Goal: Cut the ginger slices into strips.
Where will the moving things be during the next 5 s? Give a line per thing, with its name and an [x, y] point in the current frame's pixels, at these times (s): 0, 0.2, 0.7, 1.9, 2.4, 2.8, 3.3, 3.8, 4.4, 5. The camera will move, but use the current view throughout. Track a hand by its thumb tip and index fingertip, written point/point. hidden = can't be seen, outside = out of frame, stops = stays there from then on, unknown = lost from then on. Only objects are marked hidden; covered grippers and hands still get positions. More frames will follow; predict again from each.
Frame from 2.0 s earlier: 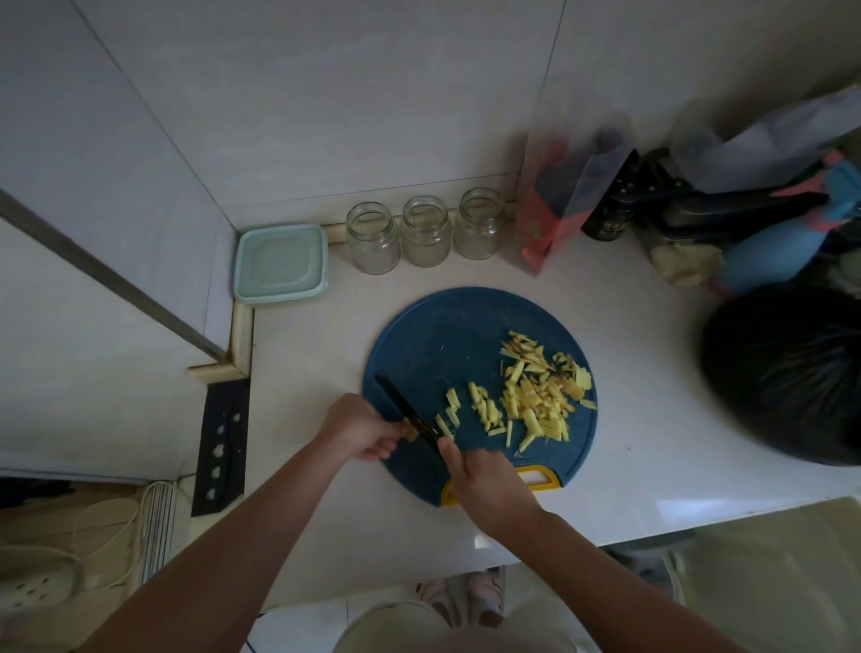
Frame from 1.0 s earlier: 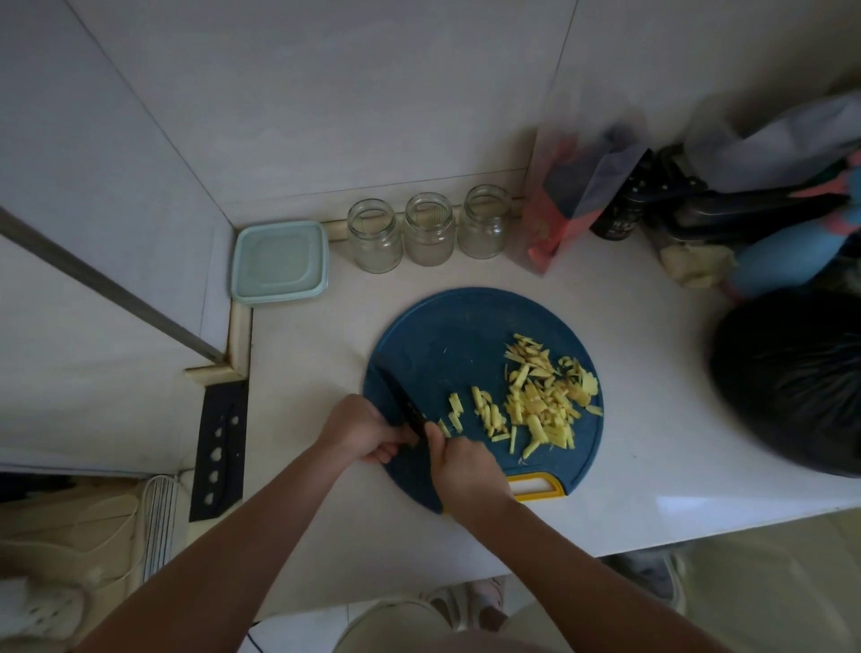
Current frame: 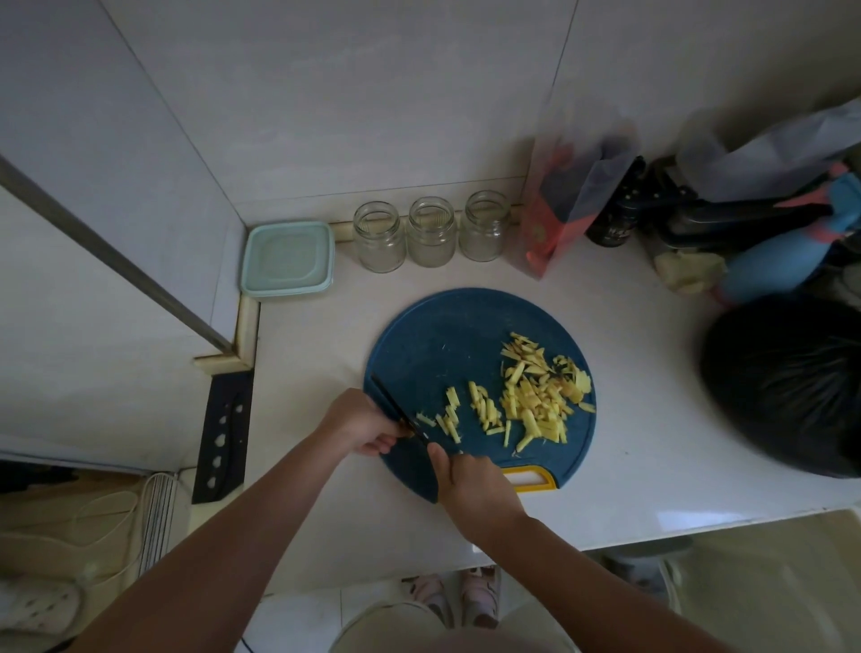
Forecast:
black kitchen knife: [424, 440] [419, 440] [425, 434] [418, 438] [418, 438] [412, 419] [490, 424] [568, 372] [564, 398] [582, 405]
small stack of ginger slices: [408, 431] [406, 427] [405, 429] [405, 434] [412, 430] [417, 427] [425, 423] hidden hidden hidden
left hand: [413, 433]/[393, 433] [406, 434]/[393, 434] [413, 432]/[393, 436] [399, 435]/[398, 441] [399, 434]/[398, 439] [400, 431]/[399, 437] [428, 420]/[422, 432] [486, 390]/[520, 321] [542, 423]/[583, 368] [550, 431]/[571, 371]
right hand: [431, 442]/[444, 482] [422, 441]/[439, 481] [431, 417]/[440, 457] [432, 467]/[440, 425] [419, 497]/[443, 432] [417, 407]/[427, 440] [490, 398]/[499, 450] [547, 385]/[582, 380] [547, 414]/[576, 398] [558, 418]/[593, 403]

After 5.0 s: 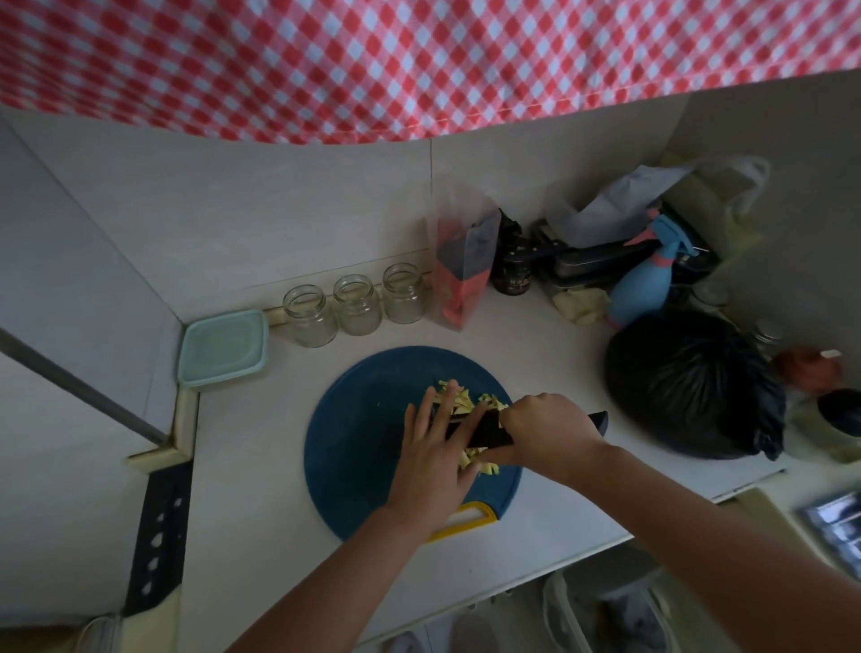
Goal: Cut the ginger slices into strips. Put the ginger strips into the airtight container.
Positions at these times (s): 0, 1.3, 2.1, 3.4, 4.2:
black kitchen knife: [495, 429] [564, 402] [541, 393] [531, 385] [537, 392]
left hand: [478, 463]/[482, 402] [395, 440]/[398, 434] [488, 419]/[474, 402] [373, 390]/[366, 399] [250, 373]/[247, 367]
right hand: [474, 445]/[506, 427] [548, 410]/[563, 413] [532, 403]/[548, 392] [512, 362]/[522, 361] [385, 409]/[373, 388]

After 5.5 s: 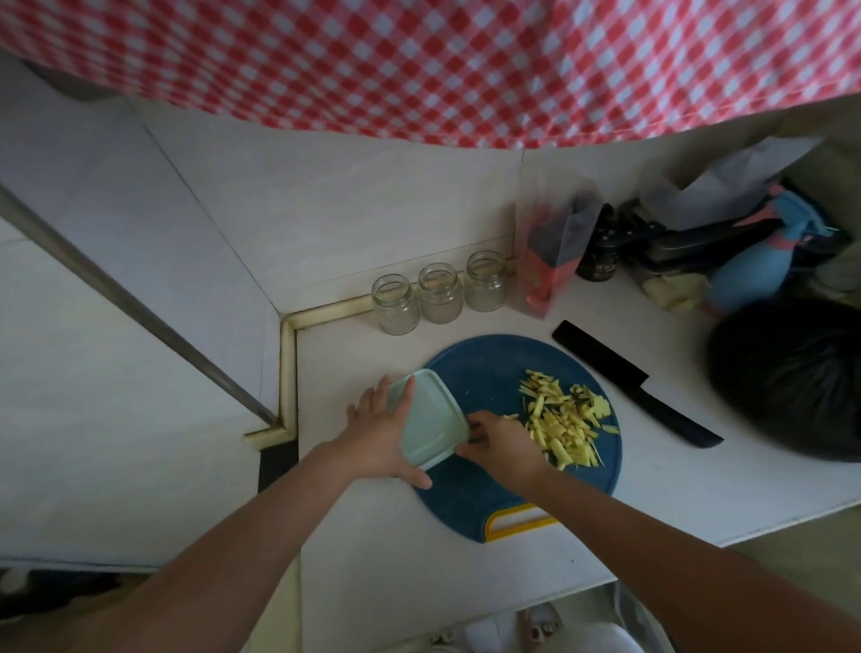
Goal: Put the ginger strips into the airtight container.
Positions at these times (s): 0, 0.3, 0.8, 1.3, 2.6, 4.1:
pale green square lid: [425, 420] [418, 418] [412, 432] [410, 437] [405, 415] [436, 372]
clear square plastic container: [426, 425] [424, 424] [415, 436] [409, 441] [393, 415] [391, 364]
left hand: [430, 486]/[411, 374] [436, 465]/[401, 372] [413, 499]/[400, 388] [413, 513]/[402, 398] [386, 412]/[391, 366] [415, 393]/[402, 298]
right hand: [455, 446]/[461, 419] [432, 466]/[444, 395] [421, 479]/[423, 400] [425, 481]/[427, 409] [445, 383]/[431, 380] [450, 389]/[417, 345]

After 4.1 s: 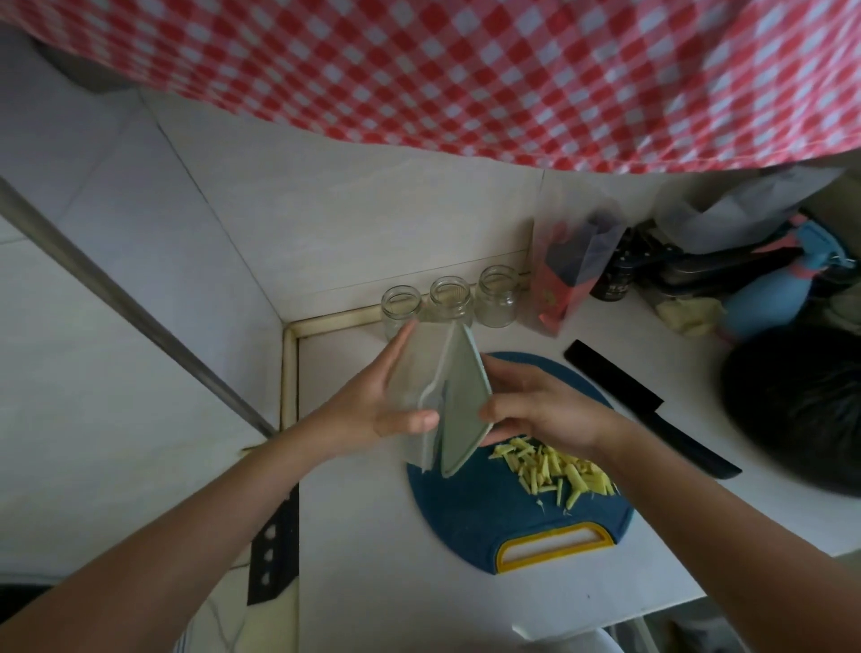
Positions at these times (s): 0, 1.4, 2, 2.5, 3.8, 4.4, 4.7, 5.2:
round blue cutting board: [518, 458] [518, 458] [518, 454] [523, 444] [439, 396] [399, 452] [397, 458] [380, 466]
pale green square lid: [465, 399] [370, 390] [370, 390] [370, 390] hidden hidden hidden hidden
clear square plastic container: [421, 390] [364, 501] [395, 505] [405, 510] [586, 518] stops
pile of yellow ginger strips: [558, 464] [558, 464] [558, 464] [585, 439] [513, 377] [479, 434] [479, 439] [483, 444]
left hand: [441, 420]/[424, 315] [345, 509]/[333, 498] [422, 485]/[405, 429] [423, 484]/[407, 434] [351, 409]/[381, 397] [305, 473]/[327, 452] [305, 482]/[324, 461] [290, 492]/[314, 476]
right hand: [478, 417]/[440, 367] [477, 365]/[468, 366] [642, 437]/[637, 442] [631, 405]/[609, 413] [464, 403]/[521, 333] [451, 464]/[456, 444] [470, 472]/[475, 455] [489, 489]/[499, 462]

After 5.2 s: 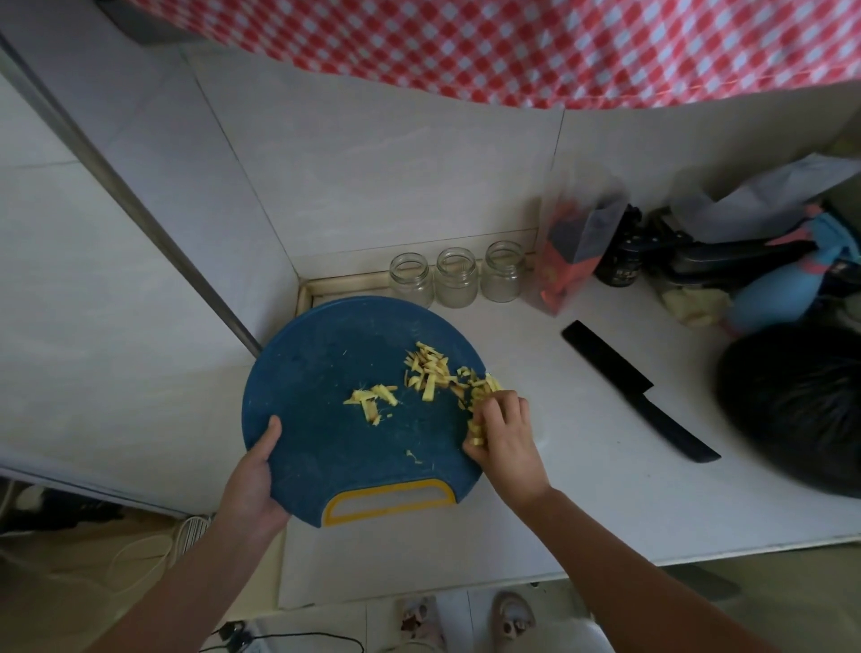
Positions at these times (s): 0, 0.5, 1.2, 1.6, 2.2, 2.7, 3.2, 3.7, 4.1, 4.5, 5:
round blue cutting board: [367, 408] [352, 407] [364, 392] [369, 393] [351, 380] [339, 368] [362, 385] [369, 381] [374, 371] [359, 354] [358, 362]
pile of yellow ginger strips: [457, 392] [445, 392] [460, 384] [463, 379] [498, 403] [497, 415] stops
left hand: [284, 415]/[305, 403] [264, 413]/[285, 402] [276, 390]/[305, 385] [279, 384]/[303, 377] [266, 371]/[290, 363] [247, 354]/[271, 346] [275, 378]/[296, 367] [280, 374]/[298, 365] [291, 361]/[310, 355] [276, 346]/[294, 338] [270, 341]/[289, 336]
right hand: [466, 442]/[476, 416] [486, 397]/[493, 382] [331, 413]/[327, 369] [393, 355]/[401, 324] [448, 368]/[455, 378] [506, 389]/[499, 392] [522, 464]/[543, 464] [527, 418]/[526, 423] [403, 425]/[397, 401] [495, 450]/[472, 427] [408, 369]/[419, 322]

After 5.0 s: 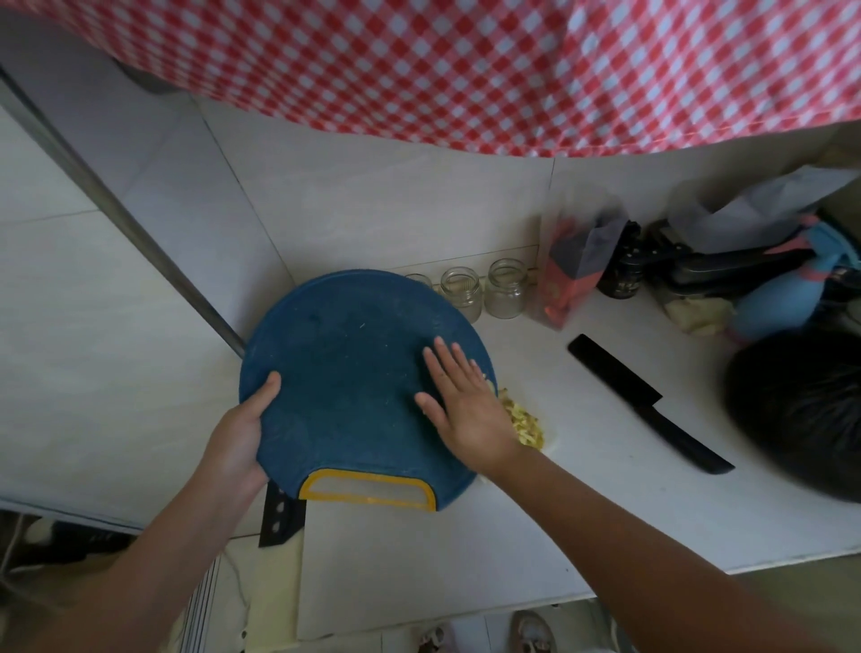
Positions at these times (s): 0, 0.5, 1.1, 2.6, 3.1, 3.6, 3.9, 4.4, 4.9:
round blue cutting board: [369, 388] [351, 380] [380, 400] [525, 466] stops
pale green square lid: hidden hidden hidden [382, 368] [380, 365] [373, 358] [393, 333] [475, 398] [463, 415]
clear square plastic container: [519, 424] [519, 424] [522, 439] [528, 405] [472, 410] [467, 412] [470, 416] [470, 416] [463, 421]
pile of yellow ginger strips: [521, 423] [521, 423] [527, 453] [533, 408] [472, 412] [469, 415] [469, 418] hidden hidden
left hand: [282, 371]/[300, 365] [262, 360]/[283, 350] [290, 383]/[311, 375] [411, 443]/[397, 459] [377, 398]/[375, 403] [355, 419]/[357, 405] [385, 328]/[382, 340] [421, 379]/[424, 382] [438, 386]/[441, 407]
right hand: [419, 393]/[427, 345] [515, 425]/[500, 404] [541, 416]/[546, 395] [575, 414]/[575, 422] [509, 431]/[518, 434] [504, 414]/[516, 426] [511, 354]/[514, 360] [520, 362]/[509, 365] [505, 389]/[509, 376]

